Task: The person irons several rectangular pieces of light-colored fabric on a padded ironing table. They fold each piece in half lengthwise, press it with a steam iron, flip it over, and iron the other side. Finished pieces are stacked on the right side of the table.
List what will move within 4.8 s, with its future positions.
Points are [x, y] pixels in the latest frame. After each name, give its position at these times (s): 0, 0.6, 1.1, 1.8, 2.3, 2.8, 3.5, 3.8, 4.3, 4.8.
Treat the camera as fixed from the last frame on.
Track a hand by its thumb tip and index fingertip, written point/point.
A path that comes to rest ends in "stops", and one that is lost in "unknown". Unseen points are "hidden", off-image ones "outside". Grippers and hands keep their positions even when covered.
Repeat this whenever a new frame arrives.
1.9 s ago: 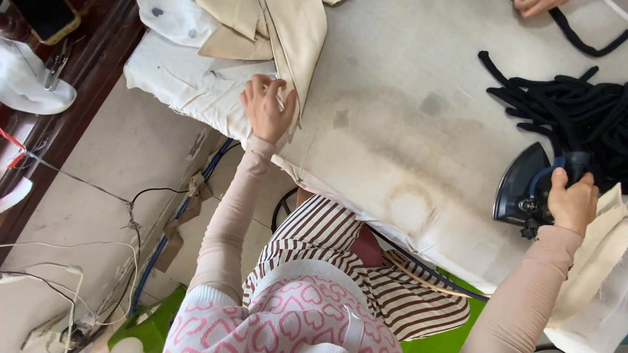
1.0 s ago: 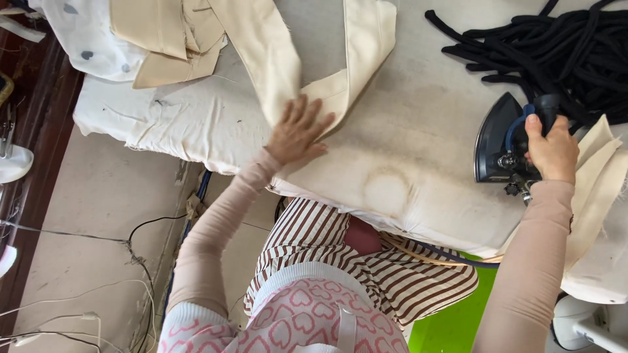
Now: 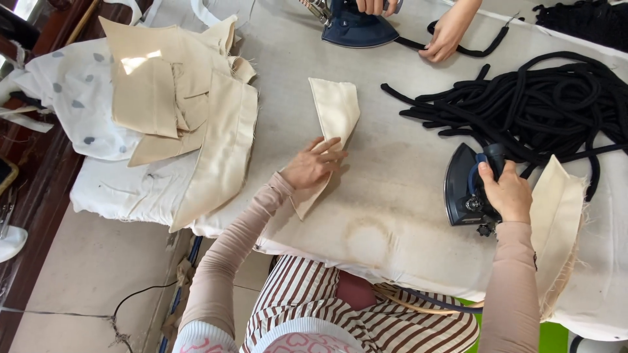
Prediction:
cream fabric strip: [329, 142] [294, 271] [385, 174] [367, 172] stops
left hand: [332, 168]/[338, 169] [276, 223]/[280, 222] [384, 164]/[391, 139] [333, 182]/[331, 170] [351, 195]/[348, 190] [353, 193]/[348, 193] [346, 176]/[347, 181] [346, 175]/[348, 180] [437, 193]/[447, 170] [372, 206]/[376, 180]
right hand: [485, 163]/[502, 169] [482, 162]/[500, 170] [485, 163]/[501, 173] [483, 163]/[501, 171] [483, 162]/[501, 170] [484, 161]/[500, 169] [483, 162]/[500, 167] [483, 163]/[501, 166] [485, 159]/[493, 164] [493, 175]/[491, 179]

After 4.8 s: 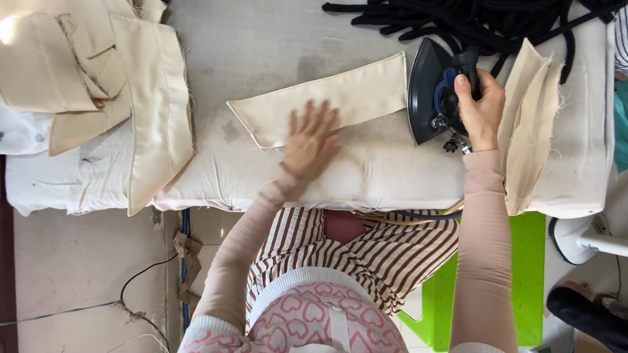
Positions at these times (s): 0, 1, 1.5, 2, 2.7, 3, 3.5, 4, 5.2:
dark blue steam iron: [437, 92] [416, 73] [339, 93] [266, 105] [257, 112] [273, 112] [425, 88] [460, 96] [460, 96]
cream fabric strip: [322, 102] [322, 101] [314, 102] [322, 100] [322, 100] [322, 100] [322, 100] [322, 100] [308, 134]
left hand: [339, 138]/[337, 109] [266, 147]/[263, 133] [259, 147]/[258, 133] [226, 155]/[226, 145] [158, 158]/[166, 150] [157, 161]/[168, 151] [160, 163]/[170, 155] [258, 145]/[254, 136] [226, 131]/[217, 135]
right hand: [461, 74]/[459, 79] [420, 38]/[428, 44] [328, 88]/[348, 79] [242, 111]/[273, 95] [237, 117]/[274, 99] [256, 99]/[277, 94] [433, 48]/[448, 73] [422, 98]/[425, 84] [386, 113]/[398, 111]

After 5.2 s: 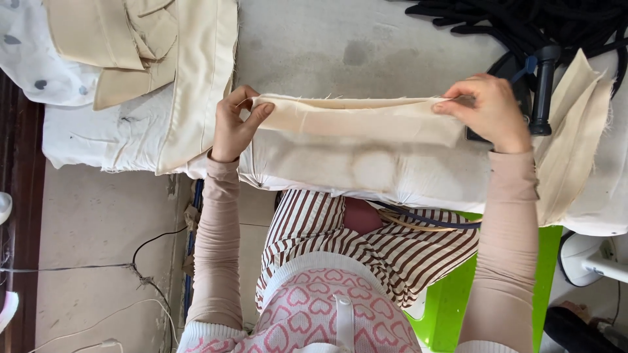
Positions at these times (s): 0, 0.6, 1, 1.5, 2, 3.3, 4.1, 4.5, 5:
dark blue steam iron: [512, 96] [512, 96] [512, 96] [512, 96] [512, 96] [512, 96] [512, 96] [499, 102] [458, 119]
cream fabric strip: [353, 118] [344, 117] [341, 126] [344, 112] [352, 114] [351, 119] stops
left hand: [272, 104]/[262, 107] [265, 109]/[263, 107] [283, 103]/[279, 74] [286, 93]/[290, 86] [314, 99]/[315, 84] [378, 138]/[369, 115] [409, 153]/[412, 112] stops
right hand: [434, 106]/[445, 105] [412, 119]/[425, 108] [398, 102]/[398, 98] [394, 100]/[395, 92] [414, 93]/[406, 101] [419, 126]/[415, 116] [429, 135]/[420, 117] [538, 66]/[537, 80] [471, 106]/[483, 114]

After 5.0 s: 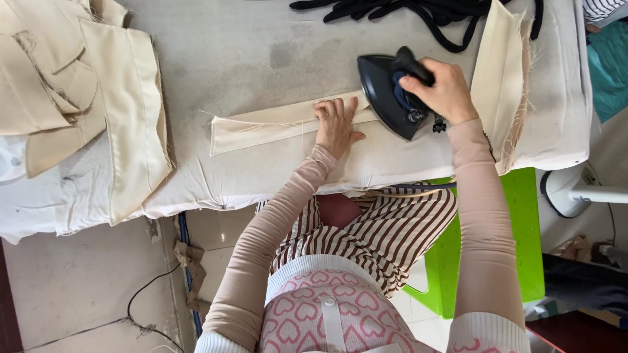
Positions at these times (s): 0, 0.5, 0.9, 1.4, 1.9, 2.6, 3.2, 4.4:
dark blue steam iron: [395, 94] [373, 97] [351, 103] [346, 101] [332, 109] [248, 121] [221, 117] [272, 125]
cream fabric strip: [299, 121] [301, 117] [273, 119] [272, 119] [267, 117] [268, 120] [269, 110] [269, 110]
left hand: [364, 136]/[352, 96] [311, 129]/[311, 115] [221, 119]/[220, 119] [220, 129]/[219, 126] [218, 127]/[217, 128] [202, 130]/[208, 138] [121, 186]/[116, 171] [127, 186]/[124, 170]
right hand: [401, 80]/[415, 84] [365, 82]/[392, 81] [348, 89]/[369, 81] [343, 90]/[368, 82] [329, 104]/[344, 94] [236, 120]/[254, 104] [208, 119]/[231, 100] [260, 119]/[286, 109]

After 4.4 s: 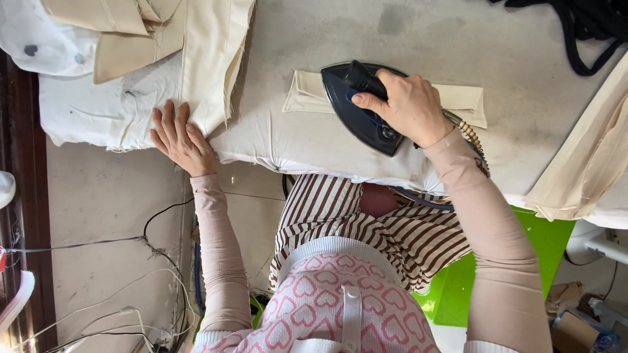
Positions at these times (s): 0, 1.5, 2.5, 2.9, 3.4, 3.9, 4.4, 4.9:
dark blue steam iron: [365, 106] [542, 101] stops
cream fabric strip: [385, 100] [393, 113] outside outside outside outside outside outside
right hand: [353, 95]/[379, 89] [403, 103]/[411, 100] [597, 155]/[597, 157] [594, 151]/[589, 157] outside outside [598, 154]/[595, 151] [602, 159]/[604, 152]

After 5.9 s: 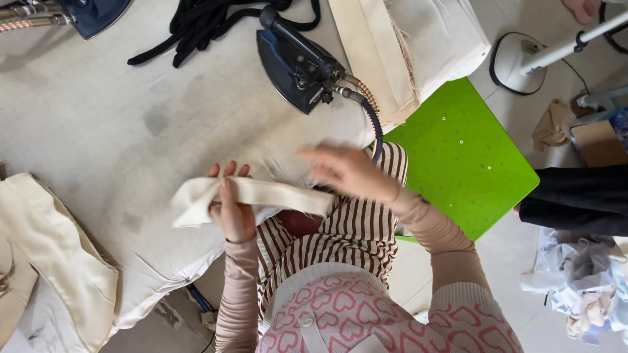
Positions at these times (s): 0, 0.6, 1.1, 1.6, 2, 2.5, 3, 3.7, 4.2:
cream fabric strip: [247, 194] [228, 159] [228, 167] [227, 170] [225, 172] [212, 171] [206, 173] [214, 174] [215, 174]
cream fabric strip with frayed edge: [375, 44] [369, 38] [372, 33] [372, 29] [372, 33] [189, 143] [223, 167] stops
cream fabric strip with frayed edge: hidden hidden hidden hidden hidden [339, 55] [339, 55] [371, 39] [390, 17]
left hand: [224, 179]/[215, 165] [223, 146]/[216, 145] [208, 158]/[200, 138] [208, 160]/[202, 140] [207, 162]/[202, 141] [173, 169]/[199, 140] [204, 155]/[198, 142] stops
right hand: [310, 173]/[297, 155] [392, 90]/[390, 84] [370, 61]/[383, 54] [390, 39]/[392, 27] [381, 0]/outside [224, 142]/[216, 122] [256, 180]/[250, 163] [391, 38]/[396, 33] [404, 14]/[410, 5]

